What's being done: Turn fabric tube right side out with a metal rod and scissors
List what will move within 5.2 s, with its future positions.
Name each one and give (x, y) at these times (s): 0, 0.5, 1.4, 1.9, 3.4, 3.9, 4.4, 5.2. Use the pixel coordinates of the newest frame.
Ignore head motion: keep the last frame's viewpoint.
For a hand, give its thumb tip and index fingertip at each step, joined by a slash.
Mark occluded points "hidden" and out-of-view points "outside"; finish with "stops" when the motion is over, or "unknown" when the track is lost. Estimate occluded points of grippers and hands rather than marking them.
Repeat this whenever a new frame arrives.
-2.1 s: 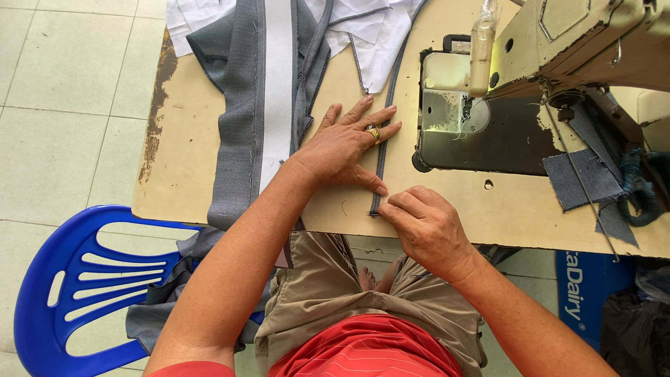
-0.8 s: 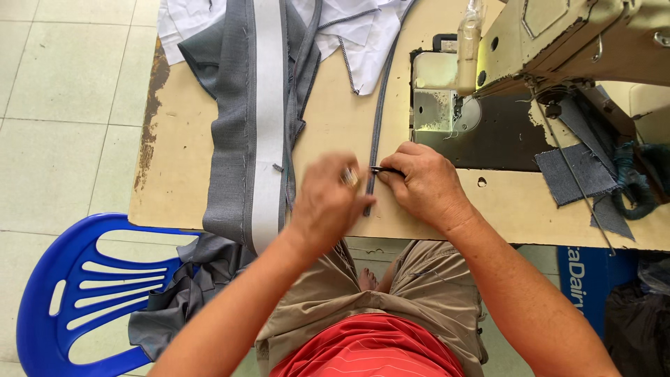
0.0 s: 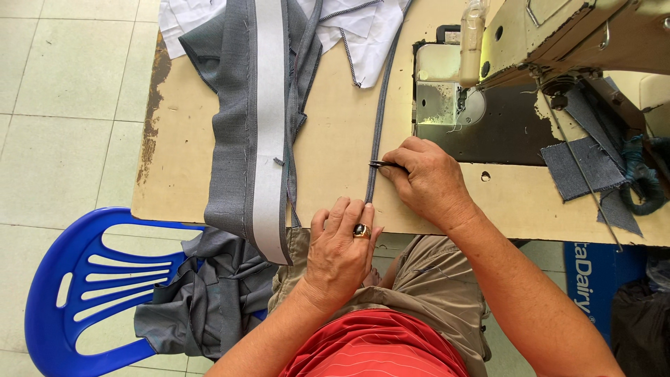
narrow grey fabric cord: (382, 92) (383, 91) (378, 90) (379, 89) (379, 68) stops
grey inside-out fabric tube: (292, 92) (292, 92) (292, 92) (292, 92) (286, 93) (347, 125) (315, 199) (503, 269)
small black thread snips: (389, 164) (381, 195) (377, 188) (381, 145) (431, 154) (448, 165) stops
left hand: (382, 227)/(371, 206) (380, 235)/(371, 206) (388, 237)/(369, 205) (390, 238)/(368, 241) (283, 118)/(274, 117) (344, 132)/(332, 111) (228, 149)/(209, 123) (456, 270)/(451, 266)
right hand: (385, 167)/(384, 161) (373, 198)/(379, 191) (369, 192)/(376, 186) (369, 150)/(377, 142) (435, 150)/(443, 142) (402, 183)/(369, 186) (445, 248)/(431, 240) (464, 260)/(460, 241)

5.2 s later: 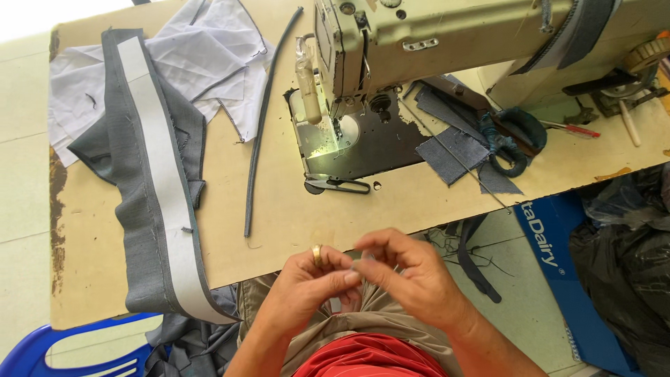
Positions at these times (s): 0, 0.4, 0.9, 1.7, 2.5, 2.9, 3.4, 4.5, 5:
grey inside-out fabric tube: (356, 268) (306, 255) (310, 240) (298, 242) (321, 258) (327, 244) (252, 245) (321, 270) (311, 259)
left hand: (357, 277)/(356, 274) (304, 255)/(302, 252) (315, 240)/(314, 238) (309, 247)/(306, 230) (315, 261)/(317, 249) (316, 267)/(320, 249) (213, 264)/(215, 253) (306, 247)/(312, 250) (312, 246)/(310, 239)
right hand: (360, 265)/(355, 250) (531, 182)/(584, 164) (508, 211)/(548, 187) (443, 144)/(436, 131) (350, 250)/(340, 252) (388, 204)/(382, 205) (534, 226)/(533, 235) (342, 292)/(342, 301) (327, 269)/(328, 275)

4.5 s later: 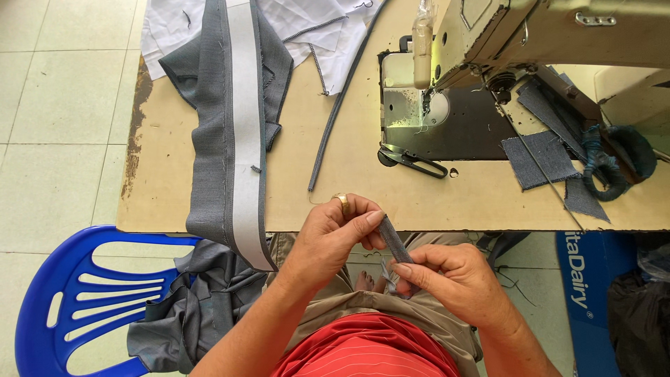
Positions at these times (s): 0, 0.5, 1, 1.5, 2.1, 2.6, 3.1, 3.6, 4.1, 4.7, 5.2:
grey inside-out fabric tube: (394, 241) (380, 228) (362, 219) (355, 223) (339, 206) (336, 210) (334, 210) (337, 210) (347, 214) (346, 227) (362, 211)
small black thread snips: (415, 161) (415, 161) (415, 161) (415, 161) (415, 161) (415, 161) (415, 161) (415, 161) (415, 161) (415, 161) (399, 161)
large scissors with teal wrapped handles: (594, 136) (594, 136) (594, 136) (600, 136) (472, 285) (444, 283) (444, 280) (448, 282) (592, 181) (608, 143) (609, 146)
thin metal rod: (541, 170) (541, 170) (541, 170) (541, 170) (541, 170) (541, 170) (541, 170) (541, 170) (541, 170) (541, 170) (517, 122)
left hand: (380, 214)/(383, 220) (379, 216)/(376, 209) (373, 201)/(373, 198) (367, 204)/(362, 203) (361, 175)/(358, 178) (363, 185)/(358, 187) (362, 186)/(358, 188) (365, 186)/(361, 189) (367, 200)/(353, 185) (361, 218)/(358, 212) (379, 169)/(378, 162)
right hand: (399, 269)/(395, 278) (390, 242)/(387, 249) (442, 163)/(442, 137) (611, 175)/(618, 146) (494, 344)/(496, 348) (458, 338)/(469, 346) (458, 336)/(473, 343) (460, 340)/(478, 345) (566, 231)/(597, 252) (609, 177)/(627, 148) (535, 163)/(536, 149)

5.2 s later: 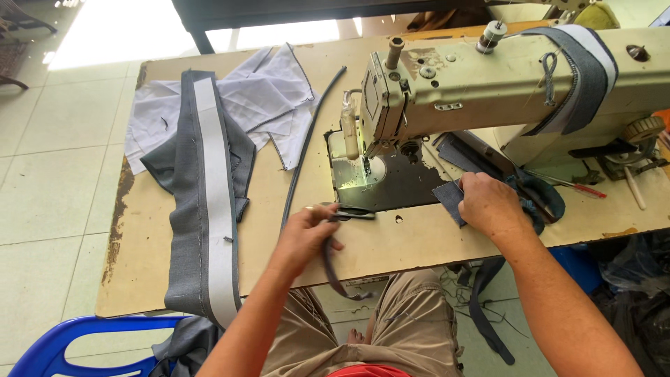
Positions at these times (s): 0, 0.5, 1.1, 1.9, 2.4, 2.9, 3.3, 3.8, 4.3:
grey inside-out fabric tube: (328, 262) (336, 244) (322, 203) (319, 193) (274, 196) (276, 238) stops
small black thread snips: (351, 214) (286, 193) stops
thin metal rod: (445, 170) (432, 240) (385, 261) (392, 262) (387, 289) (381, 306) (379, 303) stops
left hand: (336, 223)/(335, 217) (340, 209)/(328, 200) (274, 139)/(244, 117) (352, 245)/(352, 239) (334, 231)/(331, 215) (333, 232)/(330, 212) (334, 233)/(332, 212) stops
right hand: (467, 200)/(467, 188) (388, 267)/(386, 247) (368, 280)/(366, 282) (368, 277)/(369, 273) (396, 311)/(377, 298) (392, 324)/(367, 318) (393, 321)/(367, 328) (392, 322)/(370, 330) (387, 316)/(378, 326)

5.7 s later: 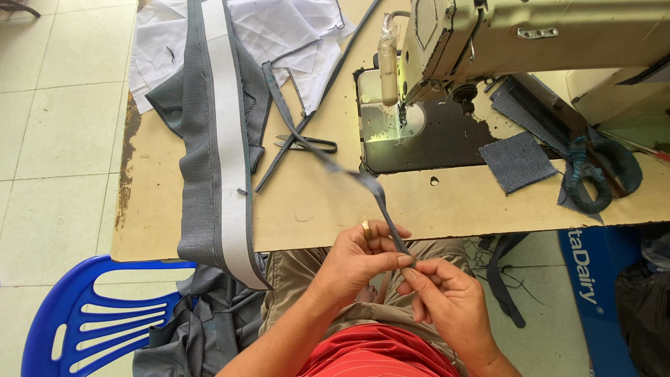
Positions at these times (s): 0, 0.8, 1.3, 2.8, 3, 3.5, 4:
grey inside-out fabric tube: (351, 173) (398, 194) (385, 203) (370, 122) (375, 103) (363, 99) (395, 79)
thin metal rod: (411, 270) (384, 326) (379, 336) hidden hidden hidden hidden
left hand: (406, 255)/(404, 230) (388, 320)/(380, 307) (378, 339)/(375, 331) (377, 126)/(366, 119) (381, 119)/(387, 103) (383, 107)/(385, 98) (421, 70)/(422, 60)
right hand: (409, 275)/(405, 275) (378, 340)/(385, 350) (373, 234)/(392, 244) (363, 174)/(363, 169) (365, 178)/(356, 174) (367, 180)/(362, 179) (374, 150)/(371, 152)

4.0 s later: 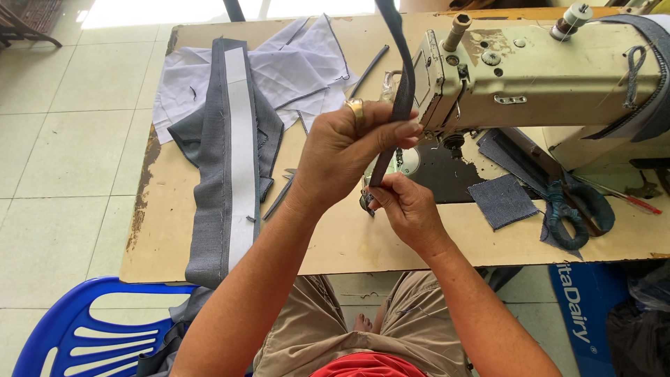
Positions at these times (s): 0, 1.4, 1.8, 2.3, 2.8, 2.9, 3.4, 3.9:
grey inside-out fabric tube: (394, 131) (389, 170) (375, 180) (370, 178) (357, 169) (359, 170) (362, 165) (356, 168)
left hand: (415, 129)/(416, 121) (389, 164)/(398, 93) (397, 166)/(405, 129) (385, 148)/(392, 132) (343, 123)/(350, 112) (340, 122)/(347, 108) (332, 139)/(328, 141) (325, 135)/(327, 131)
right hand: (374, 188)/(372, 189) (386, 175)/(379, 172) (377, 174)/(369, 173) (377, 168)/(369, 165) (366, 211)/(363, 208) (368, 220)/(373, 220) (384, 220)/(399, 232) (382, 223)/(394, 231)

